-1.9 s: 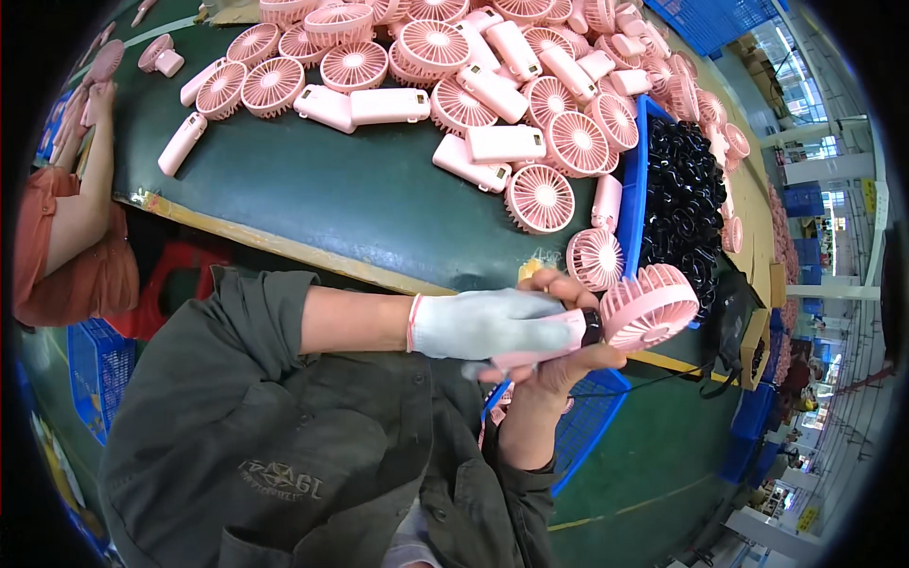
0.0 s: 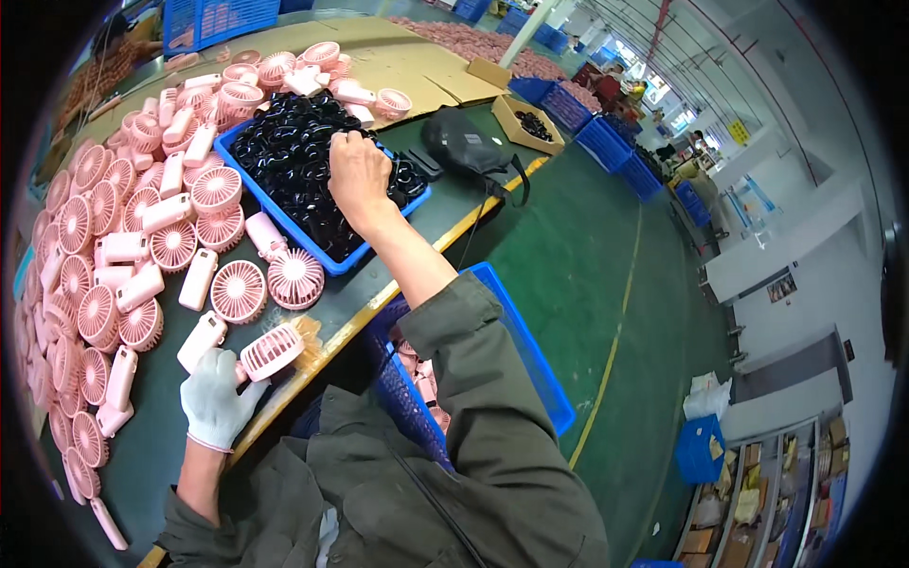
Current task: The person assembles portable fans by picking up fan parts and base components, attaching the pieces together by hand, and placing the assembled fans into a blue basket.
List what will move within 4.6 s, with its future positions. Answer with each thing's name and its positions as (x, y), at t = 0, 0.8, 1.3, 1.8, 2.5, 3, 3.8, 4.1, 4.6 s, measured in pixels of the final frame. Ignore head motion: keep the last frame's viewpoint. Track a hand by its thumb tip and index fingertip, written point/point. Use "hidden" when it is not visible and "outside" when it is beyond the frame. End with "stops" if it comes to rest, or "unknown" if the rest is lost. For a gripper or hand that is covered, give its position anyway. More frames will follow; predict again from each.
pink handheld fan: (250, 364) (231, 341) (231, 331) (267, 333) (308, 334) (428, 304) hidden hidden hidden
pink handheld fan: (224, 311) (224, 311) (224, 311) (224, 311) (224, 311) (224, 311) (239, 342) (271, 370) (227, 375)
black plastic cover: hidden (234, 331) (222, 359) (266, 357) hidden hidden hidden hidden hidden
left hand: (259, 380)/(236, 374) (238, 360)/(256, 364) (234, 352)/(248, 367) (238, 350)/(267, 367) (291, 368)/(299, 363) (312, 376)/(276, 338) (238, 359)/(226, 347) (273, 385)/(253, 374) (240, 389)/(218, 392)
right hand: (344, 160)/(342, 150) (240, 327)/(233, 314) (244, 364)/(244, 344) (280, 318)/(249, 349) (297, 382)/(261, 340) (418, 301)/(395, 301) (362, 204)/(364, 204) (319, 174)/(315, 166) (303, 269)/(291, 241)

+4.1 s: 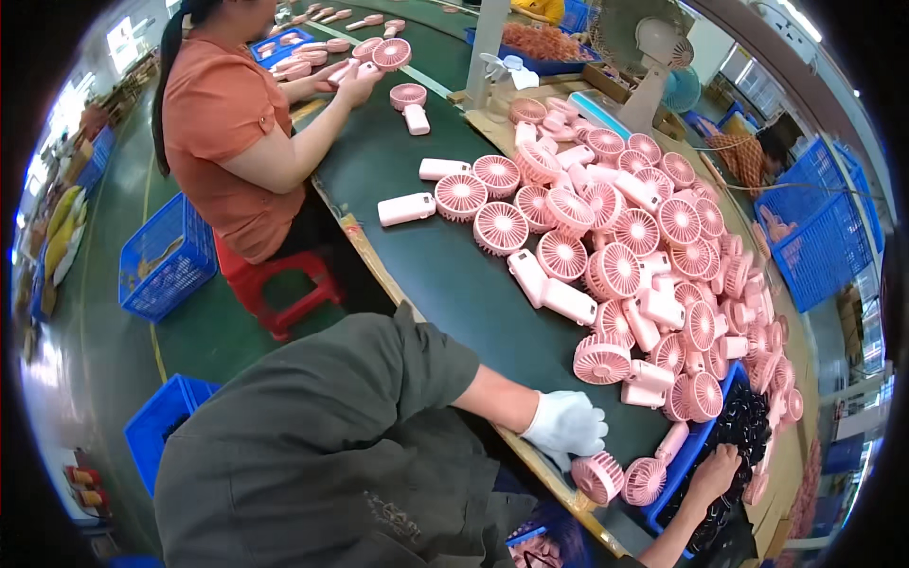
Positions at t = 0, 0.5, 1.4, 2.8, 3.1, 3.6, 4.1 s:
pink handheld fan: (587, 463) (581, 418) (586, 451) (630, 489) (624, 503) (629, 548) hidden
black plastic cover: hidden (685, 488) hidden (617, 489) (615, 489) (619, 541) hidden
left hand: (570, 462)/(580, 442) (567, 430)/(569, 410) (546, 443)/(573, 452) (636, 460)/(597, 500) (627, 472)/(580, 507) (600, 540)/(633, 513) (598, 387)/(625, 350)
right hand: (716, 452)/(722, 445) (674, 492)/(695, 477) (558, 503)/(587, 501) (638, 494)/(628, 465) (612, 497)/(640, 478) (633, 559)/(636, 489) outside

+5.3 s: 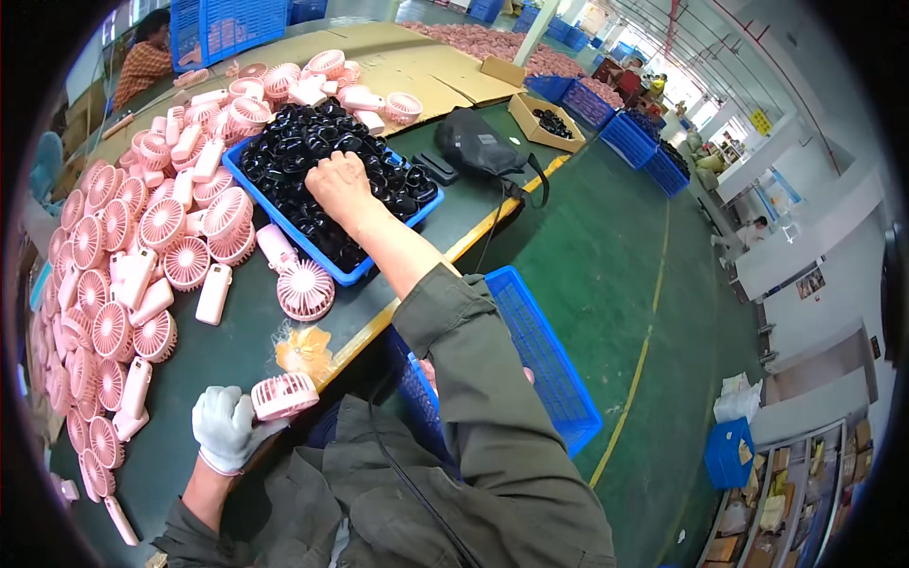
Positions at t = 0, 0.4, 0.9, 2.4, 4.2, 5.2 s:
pink handheld fan: (261, 405) (239, 402) (272, 385) (223, 373) (292, 359) hidden
left hand: (279, 417)/(245, 403) (255, 413)/(226, 403) (279, 410)/(252, 400) (229, 392)/(234, 395) (304, 419)/(288, 389) (286, 288)/(291, 268)
right hand: (319, 180)/(321, 180) (320, 166)/(317, 145) (307, 176)/(319, 145) (237, 362)/(219, 368) (301, 390)/(244, 367) (499, 388)/(501, 375)

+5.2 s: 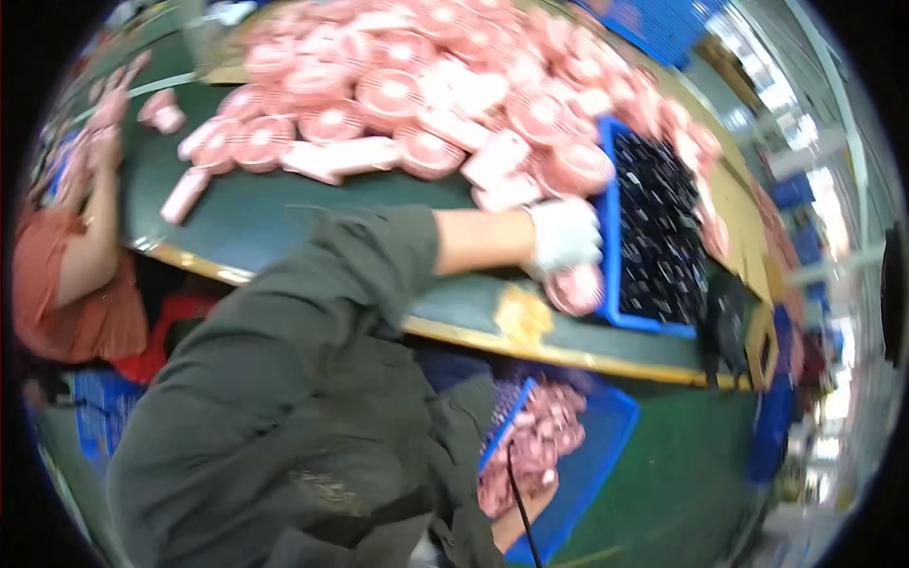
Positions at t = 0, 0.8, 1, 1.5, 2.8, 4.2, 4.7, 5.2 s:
pink handheld fan: (574, 267) (583, 315) (573, 309) (527, 309) (517, 280) (523, 286) (541, 307) (550, 305)
black plastic cover: hidden hidden hidden hidden hidden (520, 294) (530, 305) (540, 317)
left hand: (566, 267)/(586, 263) (562, 319)/(583, 298) (547, 311)/(559, 295) (522, 334)/(526, 292) (528, 303)/(494, 295) (509, 256)/(516, 326) (519, 286)/(505, 330) (514, 313)/(522, 342)
right hand: (548, 484)/(558, 478) (649, 274)/(663, 273) (656, 272)/(668, 271) (666, 272)/(683, 274) (652, 344)/(652, 337) (550, 291)/(510, 277) (510, 305)/(528, 276) (571, 337)/(508, 281)

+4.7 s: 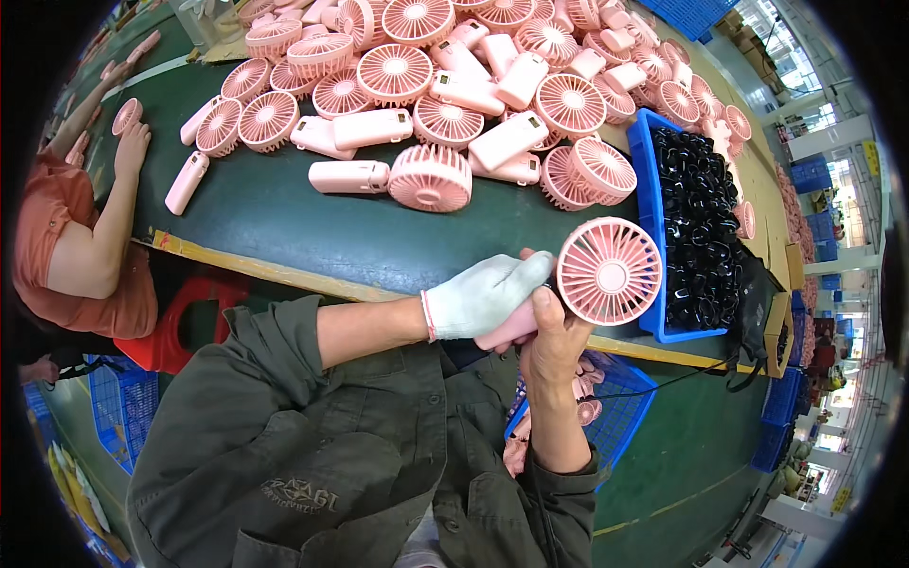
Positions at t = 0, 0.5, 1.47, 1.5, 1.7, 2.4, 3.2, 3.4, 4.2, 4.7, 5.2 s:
pink handheld fan: (398, 177) (398, 177) (414, 188) (417, 193) (449, 230) (485, 268) (445, 180) (467, 196) (523, 244) (549, 270) (587, 292)
black plastic cover: hidden hidden hidden hidden hidden hidden (642, 280) (577, 297) (502, 259) (533, 278) (576, 303)
left hand: (546, 267)/(531, 313) (542, 297)/(550, 325) (407, 216)/(392, 180) (411, 223)/(395, 186) (440, 250)/(431, 220) (495, 289)/(475, 248) (486, 225)/(483, 225) (501, 246)/(499, 250) (529, 263)/(519, 288) (521, 233)/(530, 308) (548, 270)/(539, 299)
right hand: (539, 290)/(553, 253) (605, 325)/(531, 259) (608, 452)/(595, 447) (617, 448)/(604, 445) (688, 366)/(678, 371) (710, 235)/(718, 231) (632, 298)/(647, 278) (571, 309)/(579, 288) (575, 273)/(512, 254) (567, 264)/(525, 251) (556, 292)/(557, 249)

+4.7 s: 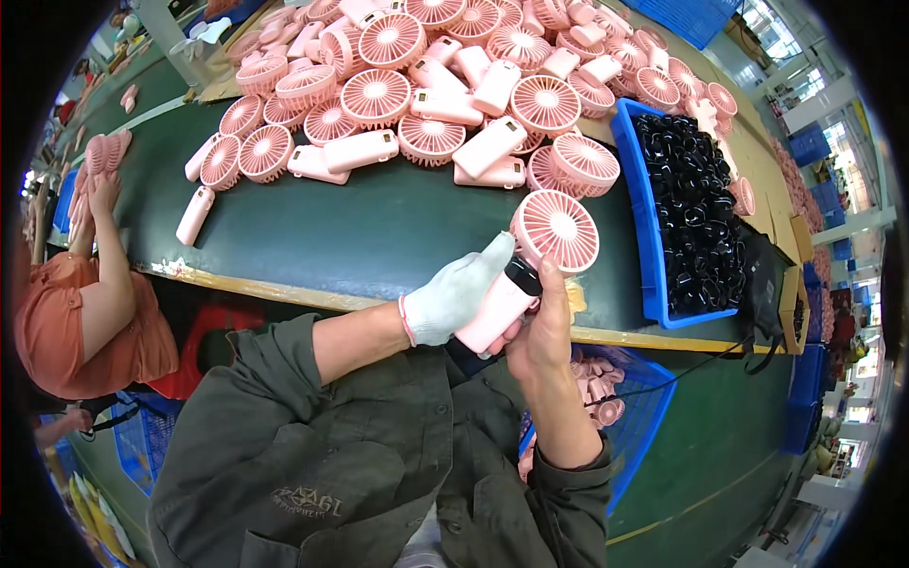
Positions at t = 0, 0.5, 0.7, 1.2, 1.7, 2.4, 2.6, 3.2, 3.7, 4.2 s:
pink handheld fan: (533, 264) (568, 281) (609, 295) (662, 432) hidden hidden hidden hidden hidden hidden
pink handheld fan: (523, 122) (523, 122) (523, 122) (520, 119) (498, 222) (480, 289) (503, 293) (460, 250) (454, 222) (484, 234)
black plastic cover: (523, 275) (568, 295) (586, 303) hidden hidden hidden hidden hidden hidden hidden
black plastic cover: hidden hidden hidden hidden hidden hidden hidden (631, 227) (489, 280) (478, 268)
left hand: (505, 233)/(524, 305) (535, 265)/(533, 296) (551, 290)/(558, 334) (512, 156)/(496, 116) (470, 232)/(475, 205) (488, 312)/(470, 278) (497, 306)/(479, 277) (480, 265)/(442, 277) (477, 261)/(483, 258) (498, 280)/(483, 271)
right hand: (553, 257)/(513, 250) (542, 285)/(544, 245) (617, 325)/(558, 263) (674, 436)/(661, 420) (689, 384)/(676, 388) (716, 197)/(720, 189) (733, 224)/(735, 215) (632, 255)/(636, 231) (503, 295)/(508, 270) (521, 270)/(496, 281)

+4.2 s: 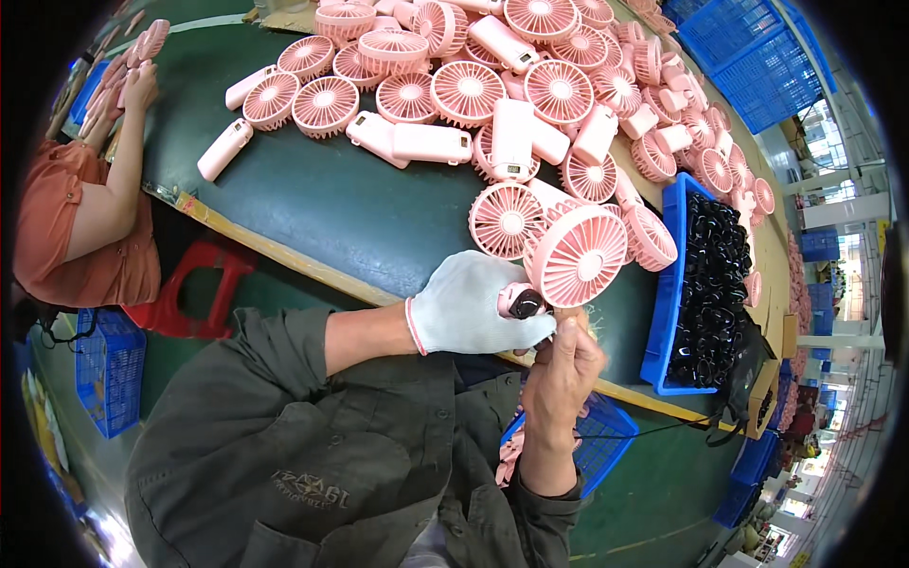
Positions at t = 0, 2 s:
pink handheld fan: (552, 281) (669, 436)
black plastic cover: (527, 304) (655, 432)
left hand: (544, 323)/(529, 307) (506, 314)/(539, 262)
right hand: (568, 319)/(538, 320) (659, 438)/(649, 413)

